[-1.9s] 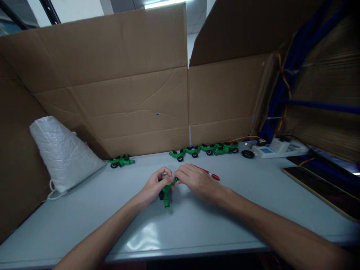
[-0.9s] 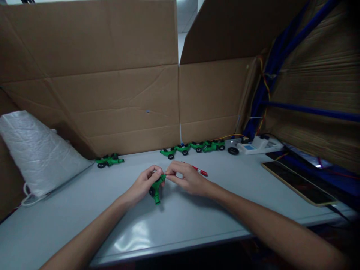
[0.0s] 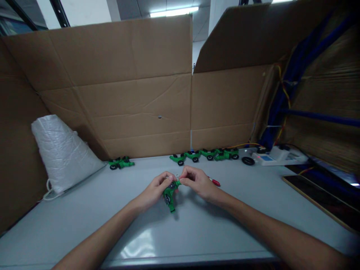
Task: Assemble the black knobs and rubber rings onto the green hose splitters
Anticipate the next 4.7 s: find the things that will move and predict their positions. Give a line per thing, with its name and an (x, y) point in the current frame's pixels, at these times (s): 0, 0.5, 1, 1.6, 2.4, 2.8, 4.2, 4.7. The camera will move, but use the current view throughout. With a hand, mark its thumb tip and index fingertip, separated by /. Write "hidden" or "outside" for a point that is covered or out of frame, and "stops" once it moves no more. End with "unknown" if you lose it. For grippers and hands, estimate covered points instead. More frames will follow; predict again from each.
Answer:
green hose splitter: (170, 194) (165, 188) (162, 183) (164, 185) (163, 184) (162, 174) (167, 182) (167, 182)
black threaded knob: hidden (199, 193) (199, 193) (199, 193) (199, 193) (190, 188) (179, 179) (179, 180)
left hand: (174, 176)/(175, 183) (167, 169)/(170, 175) (167, 170)/(162, 169) (168, 176)/(165, 176) (172, 193)/(165, 179) (169, 177)/(164, 166) (173, 181)/(175, 180) (174, 181)/(176, 182)
right hand: (178, 179)/(183, 181) (186, 170)/(181, 168) (187, 173)/(188, 177) (183, 179)/(184, 183) (182, 196)/(182, 190) (182, 192)/(180, 188) (178, 185)/(175, 179) (178, 185)/(176, 181)

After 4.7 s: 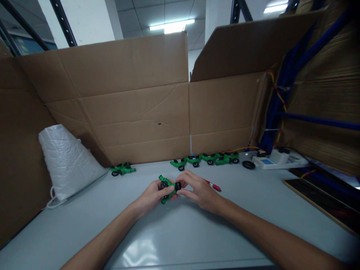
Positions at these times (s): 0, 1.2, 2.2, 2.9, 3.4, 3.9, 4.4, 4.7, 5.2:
green hose splitter: (168, 188) (161, 182) (164, 184) (167, 187) (171, 188) (171, 186) stops
black threaded knob: (178, 186) (191, 186) (190, 185) (190, 185) hidden hidden hidden hidden hidden
white rubber ring: (183, 183) (183, 183) (182, 183) (175, 185) (176, 189) (175, 188) (176, 189) (176, 188) hidden
left hand: (175, 188)/(177, 188) (165, 173)/(166, 180) (168, 175)/(170, 181) (171, 180)/(176, 183) (174, 184)/(178, 183) (174, 184)/(180, 177) stops
right hand: (179, 191)/(176, 187) (187, 188)/(189, 185) (182, 184)/(184, 186) (179, 185)/(179, 186) (179, 187)/(177, 190) (179, 188)/(176, 191) (180, 187)/(177, 191) (180, 187)/(177, 190) (177, 187)/(176, 180)

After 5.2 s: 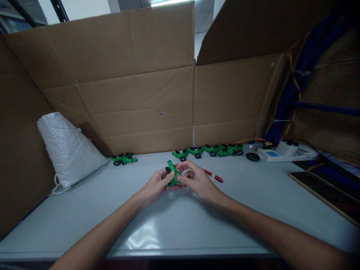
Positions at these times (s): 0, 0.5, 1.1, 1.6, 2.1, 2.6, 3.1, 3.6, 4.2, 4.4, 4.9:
left hand: (177, 174)/(182, 169) (176, 174)/(176, 171) (178, 174)/(179, 172) (177, 173)/(175, 171) (175, 174)/(172, 174) (177, 177)/(170, 177) (176, 177)/(170, 176) (171, 169)/(169, 171) (165, 163)/(165, 169) (165, 163)/(165, 170) (165, 163)/(168, 169)
right hand: (177, 177)/(177, 171) (176, 178)/(173, 174) (177, 175)/(178, 173) (182, 172)/(179, 178) (182, 174)/(176, 176) (185, 173)/(180, 179) (181, 177)/(179, 179) (179, 178)/(175, 173) (179, 184)/(172, 171) (177, 185)/(173, 176) (176, 182)/(182, 186)

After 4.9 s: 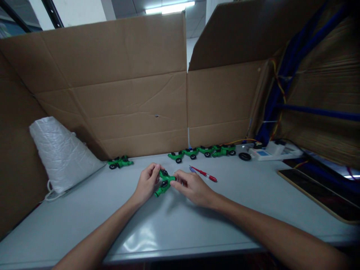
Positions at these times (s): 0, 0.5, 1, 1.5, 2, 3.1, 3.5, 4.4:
green hose splitter: (165, 181) (165, 181) (166, 180) (165, 181) (166, 182) (167, 182) (167, 182) (170, 175)
left hand: (161, 165)/(164, 171) (164, 167)/(165, 173) (162, 166)/(164, 170) (163, 166)/(164, 169) (163, 166)/(164, 170) (162, 166)/(164, 170) (162, 166)/(164, 170) (164, 170)/(163, 160)
right hand: (172, 183)/(177, 187) (172, 179)/(181, 191) (171, 188)/(171, 174) (171, 190)/(171, 177) (171, 190)/(171, 177) (173, 189)/(172, 179) (173, 189)/(171, 179) (177, 182)/(174, 175)

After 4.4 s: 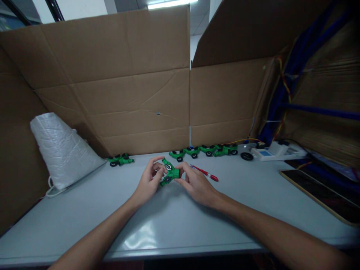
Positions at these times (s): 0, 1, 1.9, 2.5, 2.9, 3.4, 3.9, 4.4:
green hose splitter: (170, 173) (171, 172) (170, 175) (164, 170) (160, 167) (164, 170) (162, 169) (159, 170)
left hand: (164, 167)/(164, 158) (162, 167)/(164, 162) (169, 175)/(166, 167) (166, 170)/(161, 167) (163, 167)/(157, 164) (165, 170)/(163, 169) (162, 168)/(163, 166) (160, 164)/(165, 164)
right hand: (178, 180)/(175, 173) (178, 178)/(176, 172) (177, 181)/(175, 175) (181, 174)/(177, 167) (181, 175)/(177, 172) (178, 187)/(173, 174) (182, 179)/(179, 169) (185, 180)/(178, 171)

